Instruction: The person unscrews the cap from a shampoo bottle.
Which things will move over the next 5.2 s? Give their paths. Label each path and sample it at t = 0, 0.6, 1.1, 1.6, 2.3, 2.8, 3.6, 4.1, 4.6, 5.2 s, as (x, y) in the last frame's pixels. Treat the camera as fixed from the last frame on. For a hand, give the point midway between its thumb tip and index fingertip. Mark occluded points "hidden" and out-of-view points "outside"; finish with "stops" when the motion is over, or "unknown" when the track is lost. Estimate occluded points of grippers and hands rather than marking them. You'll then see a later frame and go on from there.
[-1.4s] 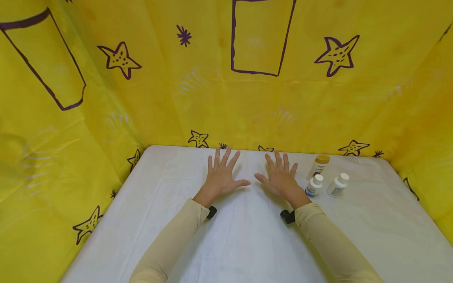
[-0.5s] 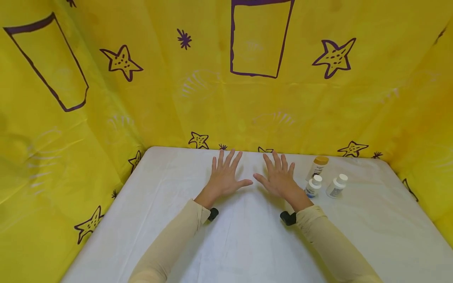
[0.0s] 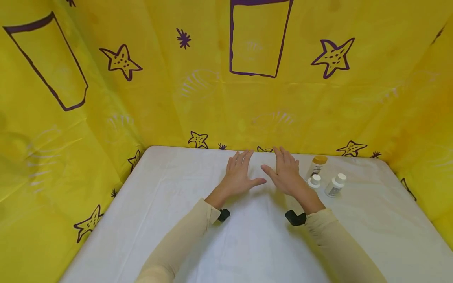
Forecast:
small white bottle with blue label: (312, 186) (312, 186) (312, 186) (312, 186) (312, 187) (312, 185) (299, 176) (283, 170) (272, 169) (270, 169)
small white cap: (316, 178) hidden hidden hidden (317, 177) (317, 176) (305, 167) (288, 160) (277, 160) (276, 160)
left hand: (257, 166) (276, 169) (290, 171) (306, 178) (316, 187) (317, 188) (307, 183) (288, 179) (280, 171) (278, 174)
right hand: (268, 157) (291, 155) (305, 159) (313, 167) (310, 179) (311, 181) (300, 171) (283, 164) (272, 163) (270, 163)

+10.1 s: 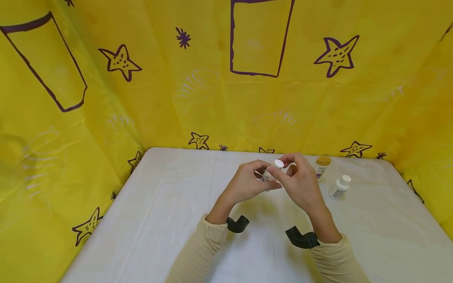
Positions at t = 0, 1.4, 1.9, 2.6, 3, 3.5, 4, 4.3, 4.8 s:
small white bottle with blue label: (270, 175) (268, 176) (265, 173) (266, 176) (257, 165) (236, 155) (213, 150) (204, 154) (203, 161)
small white cap: (279, 164) (276, 165) (272, 163) (279, 165) (280, 162) (260, 160) (235, 156) (226, 161) (220, 167)
left hand: (277, 180) (276, 182) (273, 178) (274, 181) (263, 168) (239, 154) (216, 147) (207, 152) (204, 159)
right hand: (273, 167) (272, 170) (268, 165) (270, 169) (275, 163) (257, 161) (231, 158) (222, 163) (216, 170)

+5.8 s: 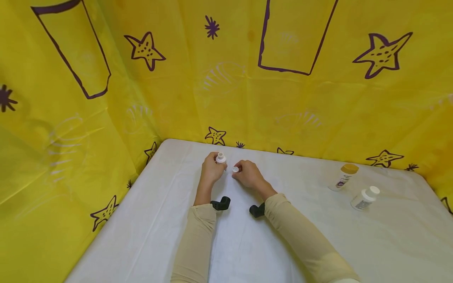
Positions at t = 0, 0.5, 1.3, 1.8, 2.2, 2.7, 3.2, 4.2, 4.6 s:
tall white shampoo bottle: (343, 180) (343, 180) (343, 180) (343, 180) (343, 180) (343, 180) (343, 178) (340, 180) (329, 177)
orange shampoo cap: (350, 169) (350, 169) (350, 169) (350, 169) (350, 169) (350, 169) (348, 170) (344, 171) (332, 168)
left hand: (220, 159) (219, 156) (236, 145) (271, 148) (300, 153) (330, 163) (344, 172) (345, 182) (333, 180)
right hand: (231, 173) (231, 173) (265, 159) (296, 154) (326, 151) (350, 152) (351, 161) (342, 173) (332, 170)

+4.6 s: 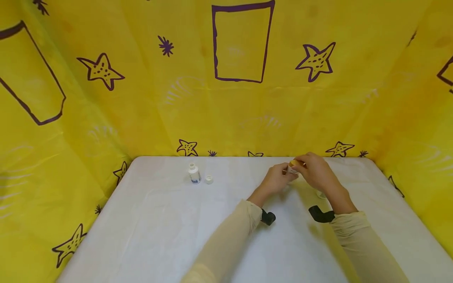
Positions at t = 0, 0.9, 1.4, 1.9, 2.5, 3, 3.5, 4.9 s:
tall white shampoo bottle: (291, 173) (272, 172) (264, 175) (260, 179) (255, 179) (254, 182) stops
orange shampoo cap: (293, 164) (273, 159) (264, 161) (261, 162) (261, 168) (260, 168) (260, 173) (263, 169)
left hand: (295, 175) (276, 172) (268, 174) (266, 176) (260, 184) stops
right hand: (292, 165) (272, 160) (261, 162) (258, 163) (260, 169) stops

